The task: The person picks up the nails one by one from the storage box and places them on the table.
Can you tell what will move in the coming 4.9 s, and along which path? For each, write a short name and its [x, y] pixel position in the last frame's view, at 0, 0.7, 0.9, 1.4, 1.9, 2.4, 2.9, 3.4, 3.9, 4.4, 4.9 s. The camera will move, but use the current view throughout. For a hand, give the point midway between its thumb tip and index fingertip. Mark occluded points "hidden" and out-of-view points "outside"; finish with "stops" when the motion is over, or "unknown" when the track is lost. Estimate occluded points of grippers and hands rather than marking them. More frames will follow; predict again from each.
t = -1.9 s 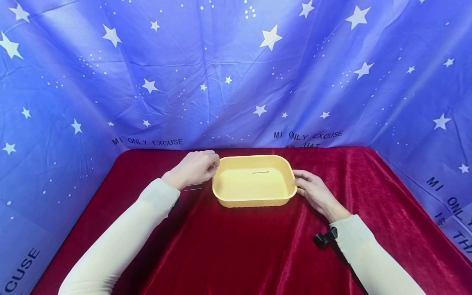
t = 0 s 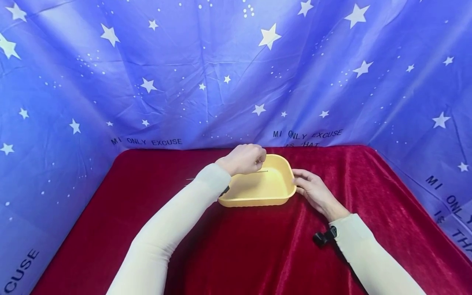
thin metal nail: [260, 171] hidden hidden hidden [264, 171] [264, 172] [264, 173] [263, 174] [263, 174] [264, 169] [266, 163]

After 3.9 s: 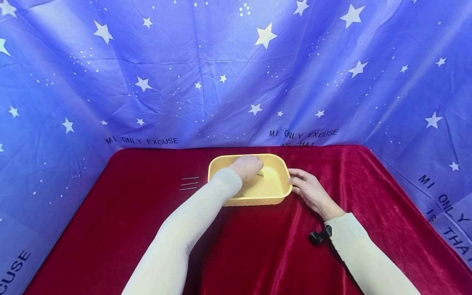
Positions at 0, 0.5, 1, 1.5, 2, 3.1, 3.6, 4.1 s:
thin metal nail: [259, 174] [260, 168] [262, 163] [252, 162] [237, 164] [209, 175] [198, 180] [193, 186]
left hand: [261, 171] [258, 169] [260, 163] [250, 162] [235, 165] [208, 177] [197, 183] [192, 189]

